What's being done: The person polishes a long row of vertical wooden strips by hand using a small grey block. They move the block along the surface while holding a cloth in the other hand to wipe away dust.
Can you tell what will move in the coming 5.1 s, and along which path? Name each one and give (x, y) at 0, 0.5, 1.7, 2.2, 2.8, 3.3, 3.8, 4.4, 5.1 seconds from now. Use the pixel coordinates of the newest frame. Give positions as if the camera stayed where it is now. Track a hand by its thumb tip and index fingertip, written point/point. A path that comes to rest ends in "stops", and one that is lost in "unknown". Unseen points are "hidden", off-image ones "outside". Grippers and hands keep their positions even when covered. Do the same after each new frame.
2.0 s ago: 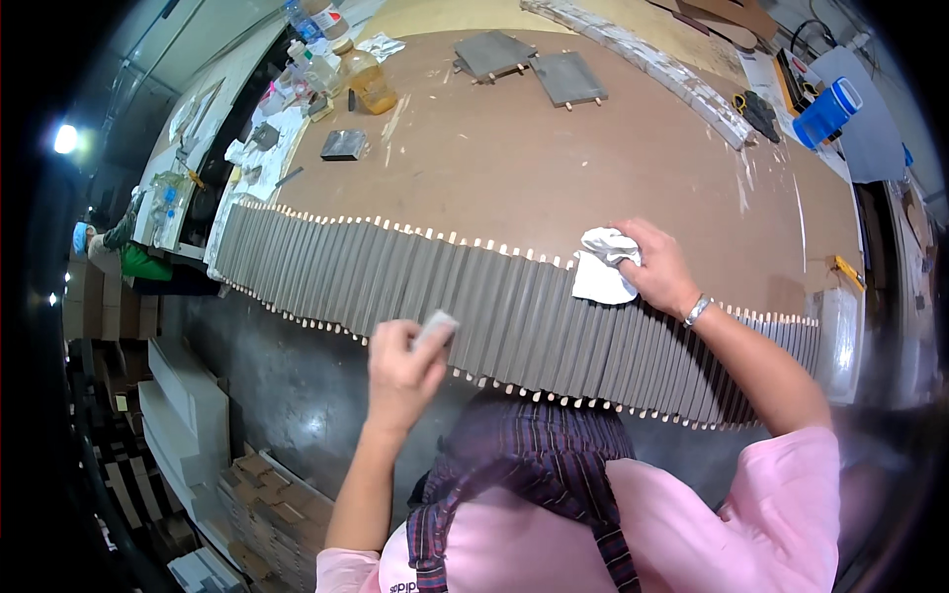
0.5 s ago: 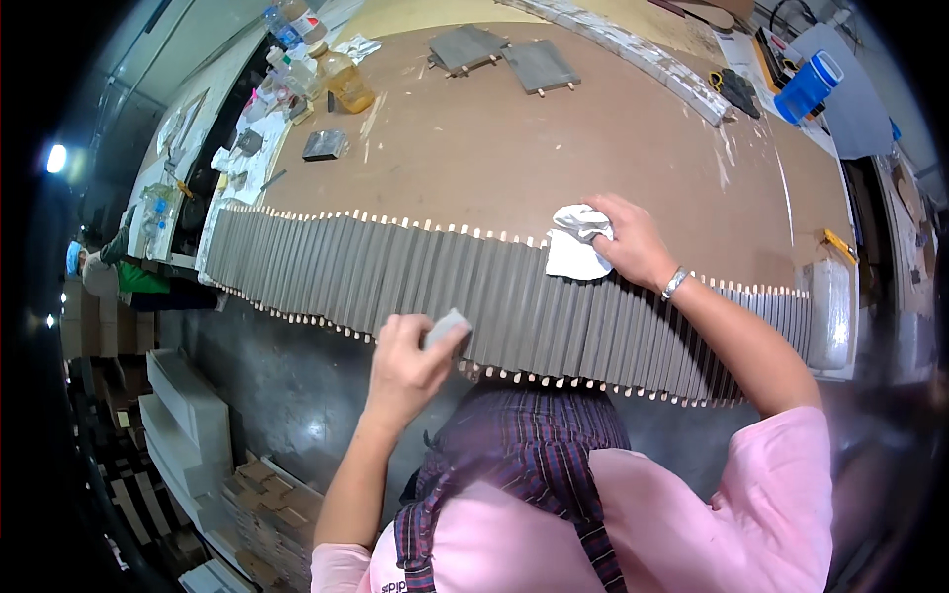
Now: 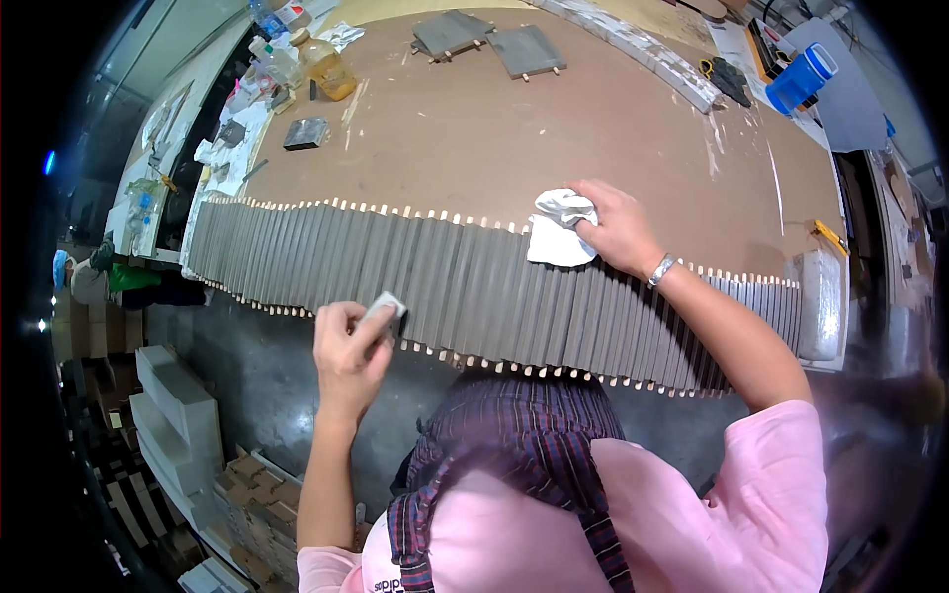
small grey block: (383, 313) (455, 330) (346, 348) (246, 329) (222, 231) (232, 177) (228, 149) (236, 137) (235, 133)
white wiping cloth: (560, 227) (555, 226) (480, 175) (448, 171) stops
thin metal spatula: hidden hidden hidden hidden (168, 163) (211, 147) (217, 134) (213, 132) (209, 146)
left hand: (386, 337)/(395, 305) (433, 353)/(461, 319) (335, 364)/(338, 341) (232, 334)/(243, 326) (193, 267)/(197, 264) (221, 155)/(218, 151) (225, 137)/(226, 137) (221, 139)/(223, 141) (229, 146)/(229, 151)
right hand: (583, 220)/(568, 189) (581, 220)/(564, 189) (490, 162)/(482, 130) (255, 320)/(254, 300) (218, 240)/(225, 226) (232, 179)/(235, 180) (229, 150)/(230, 155) (241, 132)/(239, 141) (241, 128)/(239, 135)

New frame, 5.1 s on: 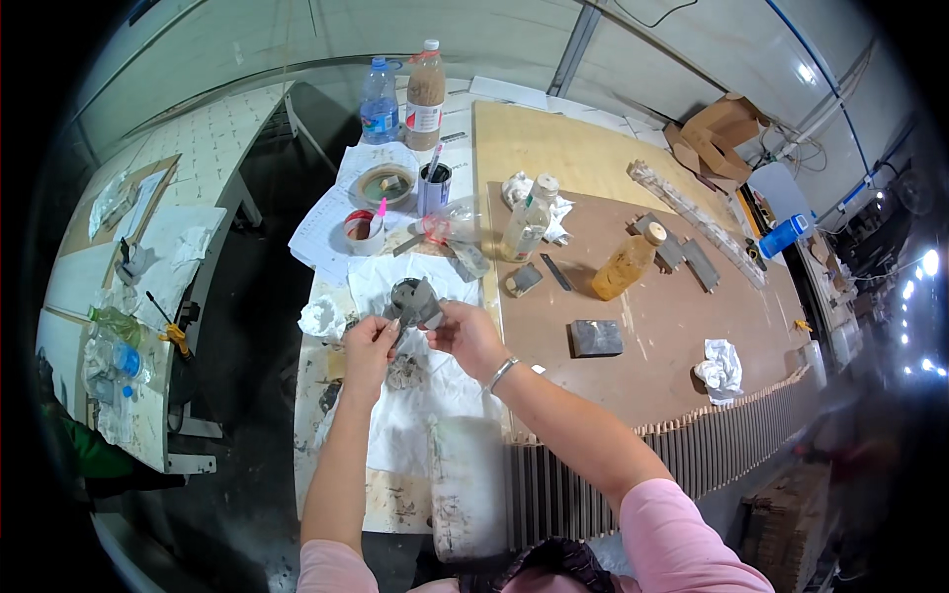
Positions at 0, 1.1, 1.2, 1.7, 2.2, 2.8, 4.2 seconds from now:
small grey block: (423, 305) (430, 311) (434, 311) (449, 318) (466, 343) (418, 486) (682, 536)
white wiping cloth: (719, 371) (719, 371) (719, 371) (719, 371) (719, 371) (704, 368) (777, 410)
thin metal spatula: (400, 325) (402, 306) (400, 306) (396, 297) hidden hidden hidden
left hand: (398, 323)/(399, 332) (396, 322)/(393, 323) (394, 318)/(390, 320) (390, 310)/(387, 313) (450, 348)/(460, 324) (425, 499)/(404, 460) (692, 542)/(671, 530)
right hand: (443, 300)/(435, 311) (449, 307)/(441, 319) (451, 309)/(443, 320) (470, 322)/(452, 322) (480, 342)/(460, 346) (696, 376)/(702, 354) (760, 404)/(762, 391)

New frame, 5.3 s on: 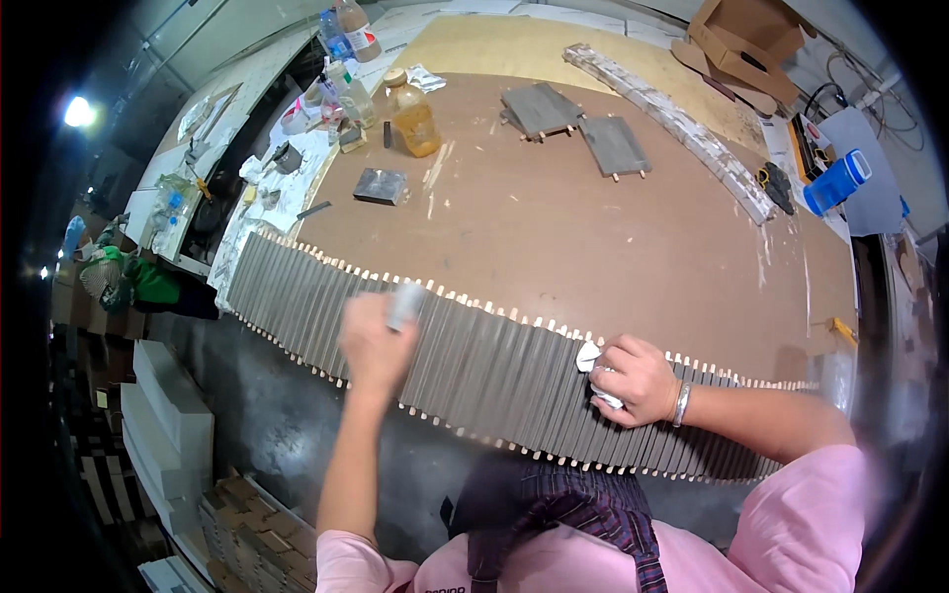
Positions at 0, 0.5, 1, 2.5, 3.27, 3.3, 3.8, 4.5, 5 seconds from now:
small grey block: (405, 304) (312, 288) (373, 299) (306, 261) (373, 355) (340, 339) (324, 310) (302, 361) (387, 381)
left hand: (398, 317)/(384, 303) (332, 299)/(319, 293) (372, 311)/(359, 301) (315, 273)/(302, 264) (341, 347)/(327, 336) (329, 344)/(315, 335) (344, 325)/(330, 314) (324, 371)/(308, 362) (374, 390)/(360, 377)
right hand: (596, 398)/(600, 379) (601, 400)/(600, 380) (608, 396)/(605, 377) (611, 397)/(609, 377) (615, 396)/(610, 373) (616, 395)/(610, 373) (616, 394)/(610, 372) (616, 393)/(611, 371) (610, 389)/(606, 369)

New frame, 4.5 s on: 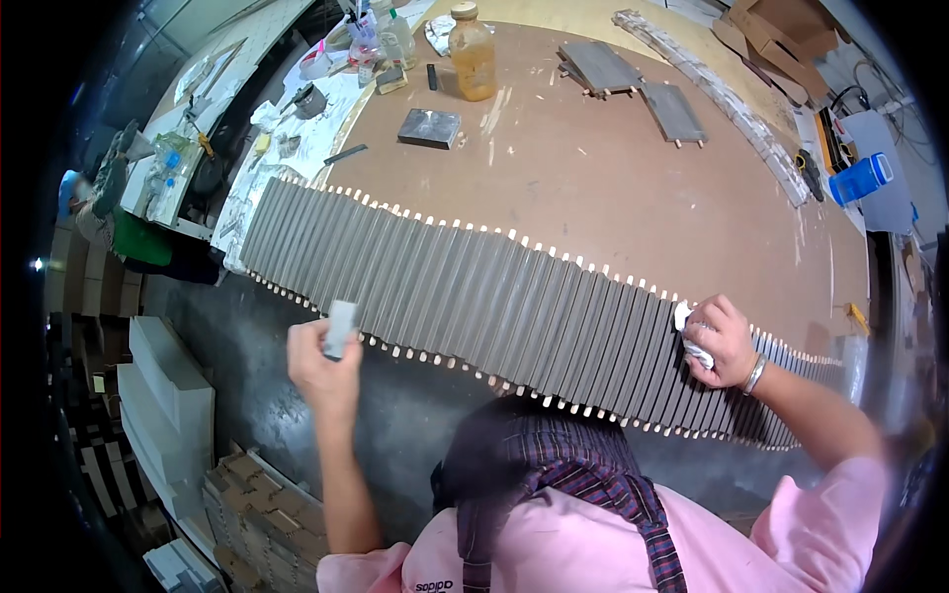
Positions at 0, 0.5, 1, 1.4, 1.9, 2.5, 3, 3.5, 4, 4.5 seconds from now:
small grey block: (340, 328) (451, 347) (353, 375) (410, 353) (570, 289) (349, 248) (351, 220) (304, 202) (252, 199) (285, 195)
left hand: (367, 340)/(348, 329) (433, 359)/(419, 344) (383, 376)/(366, 362) (437, 360)/(419, 347) (548, 300)/(540, 279) (369, 259)/(351, 245) (345, 234)/(333, 214) (303, 209)/(294, 199) (254, 197)/(253, 192) (287, 210)/(278, 203)
right hand: (690, 356)/(687, 334) (685, 352)/(685, 331) (684, 351)/(685, 331) (681, 347)/(684, 327) (674, 348)/(678, 328) (677, 337)/(685, 315) (694, 343)/(702, 318) stops

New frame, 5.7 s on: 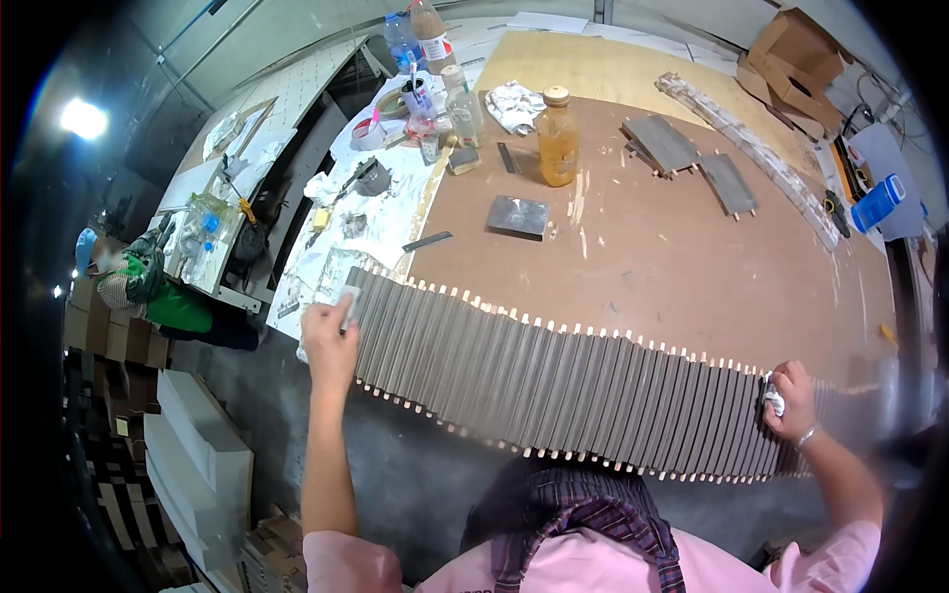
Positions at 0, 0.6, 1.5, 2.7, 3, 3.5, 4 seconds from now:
small grey block: (347, 307) (394, 332) (365, 304) (329, 340) (434, 386) (367, 360) (413, 348)
left hand: (362, 326)/(361, 298) (393, 358)/(399, 327) (360, 324)/(360, 295) (342, 351)/(333, 324) (435, 407)/(438, 383) (386, 379)/(383, 352) (410, 378)/(413, 350)

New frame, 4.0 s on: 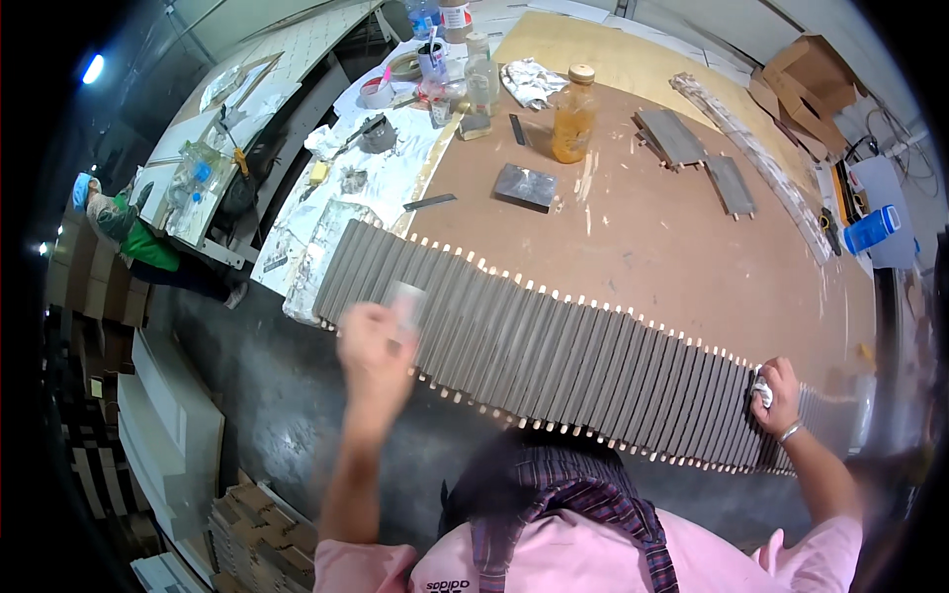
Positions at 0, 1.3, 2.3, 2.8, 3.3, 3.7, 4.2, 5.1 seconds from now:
small grey block: (405, 308) (373, 247) (437, 315) (359, 258) (470, 280) (383, 237) (342, 233) (295, 297)
left hand: (398, 340)/(405, 310) (359, 272)/(365, 240) (428, 341)/(443, 316) (373, 278)/(385, 249) (433, 283)/(459, 260) (364, 254)/(375, 227) (329, 249)/(336, 219) (300, 310)/(298, 279)

